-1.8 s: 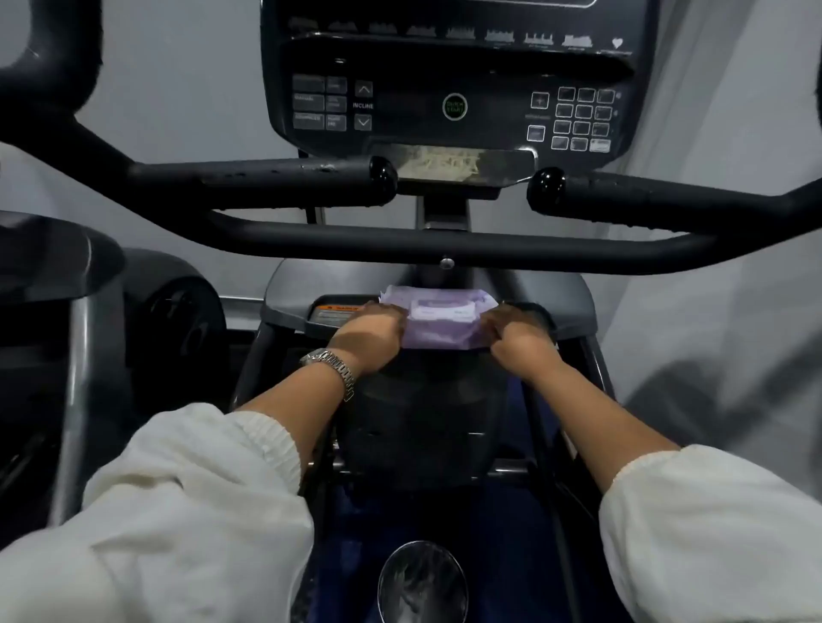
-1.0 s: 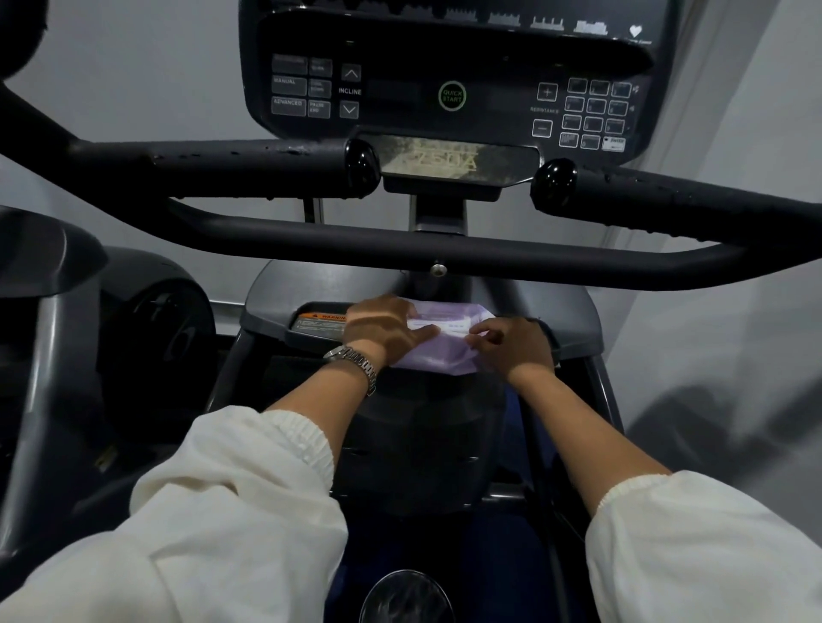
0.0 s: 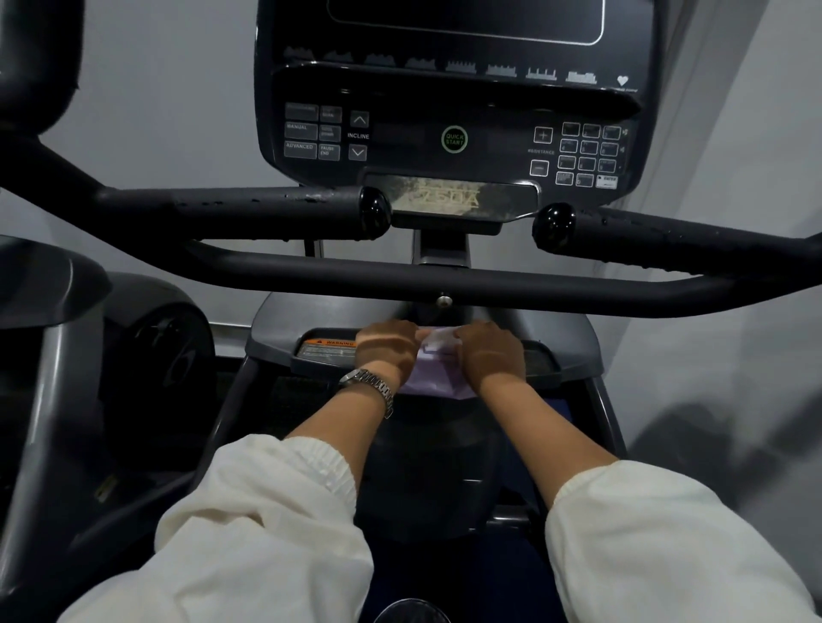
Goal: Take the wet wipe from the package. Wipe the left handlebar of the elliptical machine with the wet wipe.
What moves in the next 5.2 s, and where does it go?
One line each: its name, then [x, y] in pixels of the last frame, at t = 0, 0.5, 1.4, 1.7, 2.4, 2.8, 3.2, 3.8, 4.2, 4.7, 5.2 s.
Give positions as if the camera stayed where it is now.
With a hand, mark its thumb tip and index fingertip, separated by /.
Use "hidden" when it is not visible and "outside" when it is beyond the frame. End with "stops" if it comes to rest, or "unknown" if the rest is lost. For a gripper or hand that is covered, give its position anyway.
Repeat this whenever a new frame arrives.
white wet wipe: [443, 340] [463, 345] [485, 372] [469, 383] outside hidden hidden hidden hidden hidden hidden
left hand: [415, 342]/[411, 336] [423, 338]/[412, 343] [429, 385]/[441, 357] [459, 381]/[457, 388] outside unknown
right hand: [466, 331]/[466, 331] [474, 358]/[478, 339] [507, 383]/[499, 374] [474, 393]/[477, 395] outside unknown

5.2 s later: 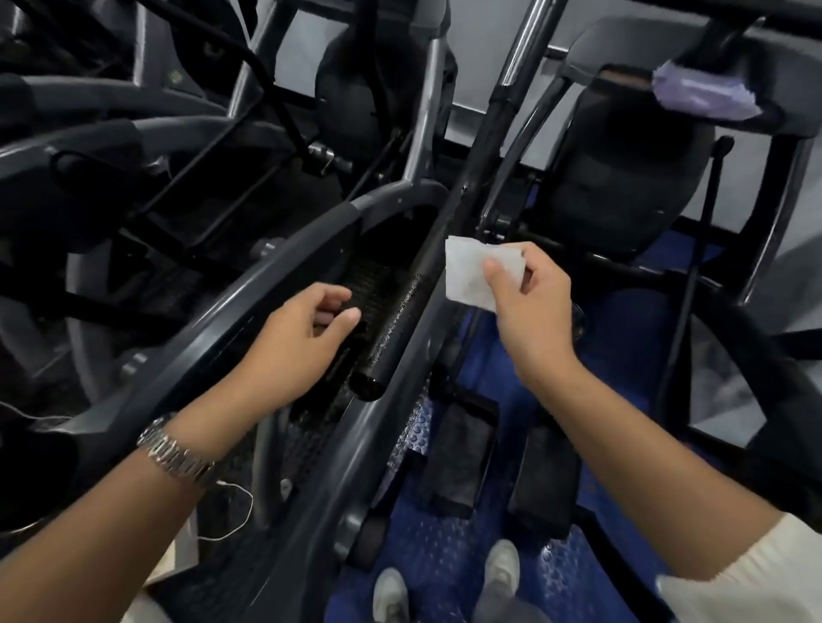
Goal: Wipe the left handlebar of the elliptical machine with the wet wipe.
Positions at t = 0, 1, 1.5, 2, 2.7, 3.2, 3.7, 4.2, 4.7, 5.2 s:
white wet wipe: [480, 274] [393, 320] [400, 304] [399, 315] [376, 323] [409, 283] [424, 267] [444, 238] [432, 235] [433, 248]
left hand: [357, 309]/[359, 296] [332, 337]/[342, 312] [362, 362]/[356, 324] [373, 357]/[368, 324] [375, 359]/[321, 294] [377, 356]/[330, 287] [403, 330]/[372, 270] [417, 332]/[403, 267] stops
right hand: [492, 261]/[484, 259] [391, 347]/[384, 316] [392, 318]/[382, 298] [404, 336]/[392, 304] [363, 339]/[368, 356] [406, 304]/[393, 284] [419, 284]/[414, 259] [444, 254]/[431, 228] [427, 250]/[414, 240] [432, 266]/[420, 247]

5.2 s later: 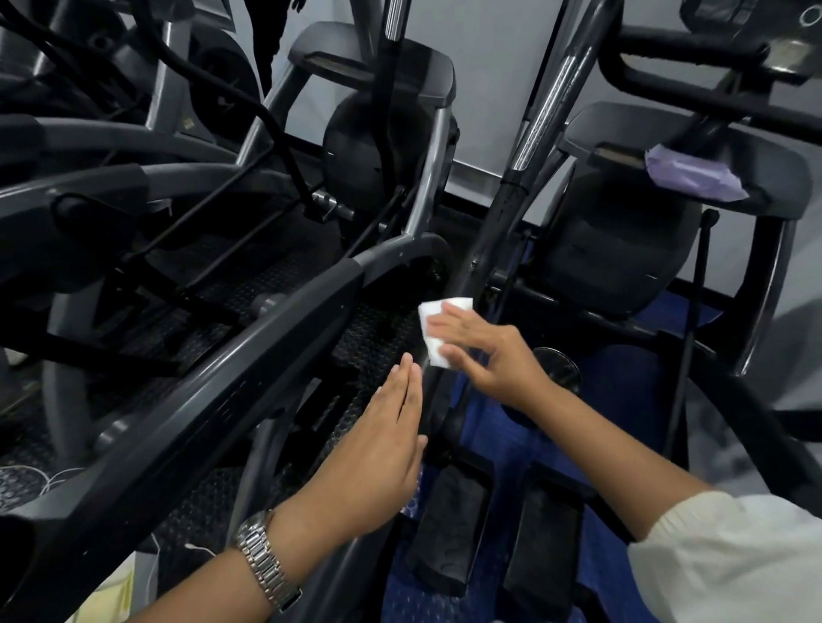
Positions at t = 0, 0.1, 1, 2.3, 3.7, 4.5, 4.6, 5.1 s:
white wet wipe: [444, 328] [460, 298] [463, 281] [497, 209] [528, 163] [549, 107] [549, 100] [529, 147]
left hand: [431, 424]/[417, 351] [431, 423]/[419, 351] [446, 393]/[435, 324] [477, 311]/[463, 260] [492, 273]/[479, 224] [491, 250]/[491, 187] [495, 244]/[491, 185] [502, 253]/[490, 196]
right hand: [443, 347]/[430, 326] [456, 316]/[447, 294] [458, 300]/[448, 280] [499, 223]/[482, 215] [529, 185]/[518, 165] [548, 130]/[537, 113] [541, 124]/[532, 109] [530, 172]/[517, 154]

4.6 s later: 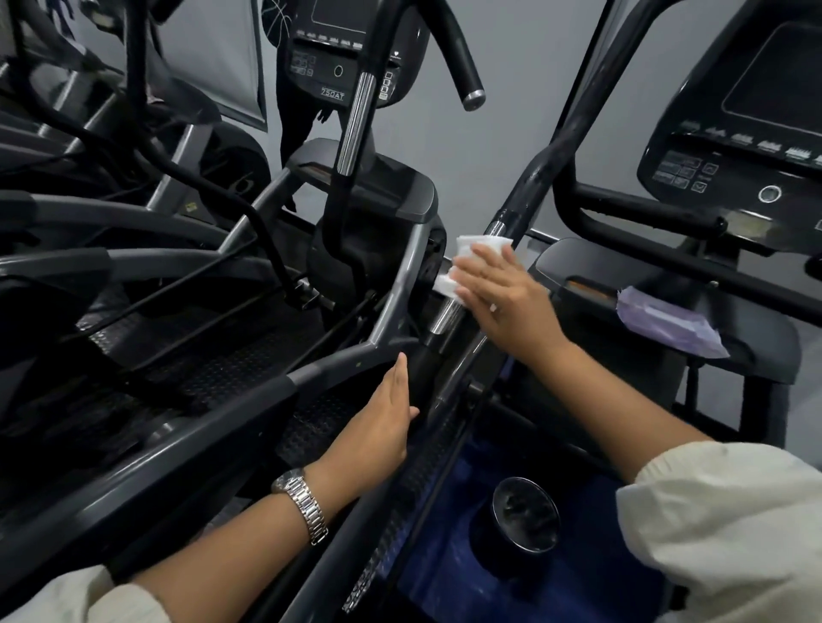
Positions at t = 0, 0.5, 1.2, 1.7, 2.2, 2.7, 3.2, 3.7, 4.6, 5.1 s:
white wet wipe: [471, 265] [449, 310] [449, 317] [483, 248] [467, 270] [501, 221] [494, 226] [520, 186] [532, 168] [540, 152]
left hand: [407, 414]/[405, 346] [414, 424]/[402, 358] [406, 441]/[405, 366] [410, 442]/[407, 365] [423, 419]/[412, 350] [487, 302]/[456, 259] [486, 303]/[457, 260] [486, 303]/[457, 260] [504, 271]/[473, 225] [541, 212]/[511, 195]
right hand: [462, 288]/[455, 270] [448, 338]/[435, 316] [447, 347]/[435, 322] [477, 276]/[469, 253] [462, 299]/[451, 278] [494, 252]/[488, 226] [487, 257]/[478, 234] [514, 214]/[515, 185] [531, 194]/[524, 170] [536, 172]/[528, 153]

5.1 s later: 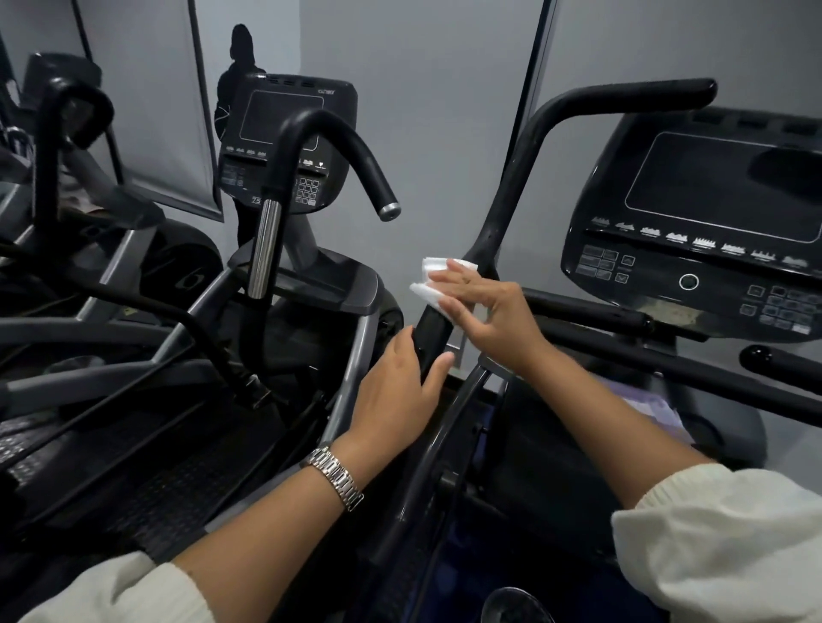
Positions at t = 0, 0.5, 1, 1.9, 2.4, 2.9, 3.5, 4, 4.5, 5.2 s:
white wet wipe: [442, 281] [444, 286] [446, 269] [437, 293] [460, 260] [469, 253] [477, 243] [482, 229] [487, 234] [508, 269]
left hand: [449, 349]/[420, 325] [448, 353]/[418, 330] [450, 351]/[418, 322] [446, 354]/[421, 334] [476, 303]/[450, 286] [476, 301]/[453, 278] [476, 301]/[454, 277] [481, 284]/[462, 277] [479, 277]/[462, 277] [478, 277]/[462, 277]
right hand: [439, 303]/[431, 282] [446, 304]/[435, 287] [455, 281]/[445, 267] [433, 313]/[421, 302] [469, 277]/[458, 260] [478, 264]/[462, 254] [479, 250]/[462, 247] [483, 242]/[470, 235] [485, 246]/[474, 241] [516, 275]/[511, 266]

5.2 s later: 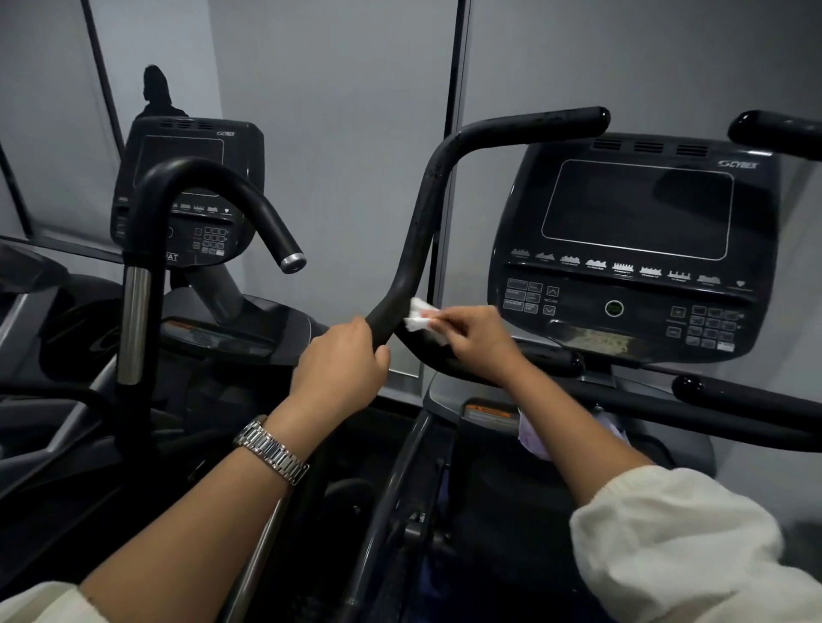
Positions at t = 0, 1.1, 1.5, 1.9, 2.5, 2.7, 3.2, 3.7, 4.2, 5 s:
white wet wipe: [424, 317] [456, 339] [489, 343] [538, 350] [536, 349] [480, 342] [550, 352] [460, 341] [410, 261] [417, 200]
left hand: [383, 338]/[366, 339] [381, 338]/[366, 335] [381, 334]/[388, 287] [386, 327]/[400, 282] [386, 325]/[395, 282] [386, 325]/[395, 281] [386, 325]/[393, 282] [386, 328]/[391, 284] [391, 326]/[388, 285] [398, 325]/[393, 285]
right hand: [433, 324]/[428, 314] [471, 379]/[448, 351] [495, 380]/[479, 349] [545, 383]/[524, 357] [547, 387]/[526, 358] [491, 385]/[470, 354] [553, 388]/[539, 361] [468, 346]/[465, 336] [418, 281]/[402, 267] [415, 214]/[415, 213]

